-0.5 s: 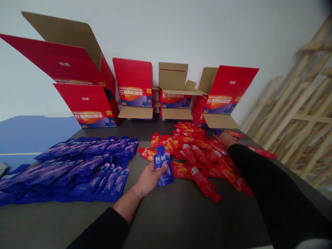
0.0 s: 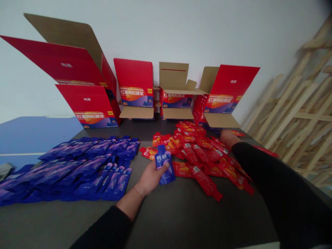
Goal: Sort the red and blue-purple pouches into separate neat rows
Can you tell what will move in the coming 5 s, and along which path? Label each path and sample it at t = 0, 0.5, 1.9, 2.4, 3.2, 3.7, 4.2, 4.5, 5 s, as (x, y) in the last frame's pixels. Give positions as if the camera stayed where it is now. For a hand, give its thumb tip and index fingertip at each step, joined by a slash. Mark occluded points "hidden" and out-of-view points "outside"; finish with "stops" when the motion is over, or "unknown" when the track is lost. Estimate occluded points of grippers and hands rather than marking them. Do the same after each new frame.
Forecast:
blue-purple pouch: (164, 165) (160, 159) (158, 157) (158, 158) (158, 158) (157, 154) (155, 155) (151, 152) (148, 152)
blue-purple pouch: (218, 133) (217, 133) (164, 157) (165, 157) (164, 157) (166, 157) (161, 157) (158, 155) (155, 154)
blue-purple pouch: hidden hidden hidden hidden hidden (205, 133) (167, 155) (167, 153) (165, 152)
left hand: (171, 163)/(168, 163) (165, 156)/(163, 153) (170, 162)/(165, 154) (170, 162)/(164, 156) (170, 162)/(164, 155) (171, 163)/(165, 154) (161, 156)/(162, 152) (166, 158)/(160, 150) (161, 153)/(156, 149)

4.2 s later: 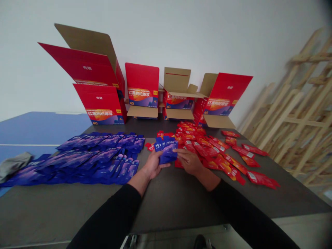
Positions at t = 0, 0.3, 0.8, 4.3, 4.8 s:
right hand: (177, 157)/(171, 158) (179, 155)/(178, 159) (170, 150)/(171, 146) (125, 142)/(126, 143) (124, 143)/(127, 143)

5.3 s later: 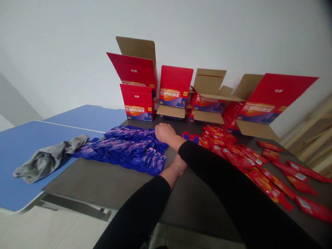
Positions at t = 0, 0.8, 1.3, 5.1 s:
blue-purple pouch: (186, 138) (178, 142) (177, 140) hidden
blue-purple pouch: (195, 140) (188, 144) (189, 144) (181, 147)
left hand: (193, 150)/(190, 146) (188, 143)/(182, 140) (183, 141)/(181, 140) (118, 133)/(113, 135)
right hand: (157, 130)/(157, 131) (187, 142)/(189, 144) (191, 143)/(190, 145) (184, 144)/(183, 146)

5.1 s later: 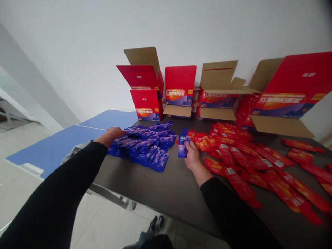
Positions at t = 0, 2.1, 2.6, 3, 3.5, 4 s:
right hand: (186, 142)/(185, 144) (184, 141)/(178, 146) stops

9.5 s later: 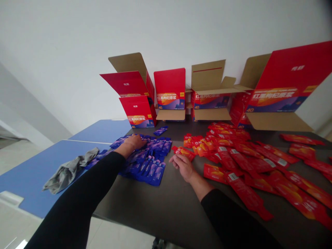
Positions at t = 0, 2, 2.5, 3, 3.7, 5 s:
right hand: (173, 156)/(170, 163) (171, 157)/(169, 164) (171, 157)/(168, 164) (171, 157)/(169, 164) (182, 151)/(182, 154) (190, 149)/(191, 153)

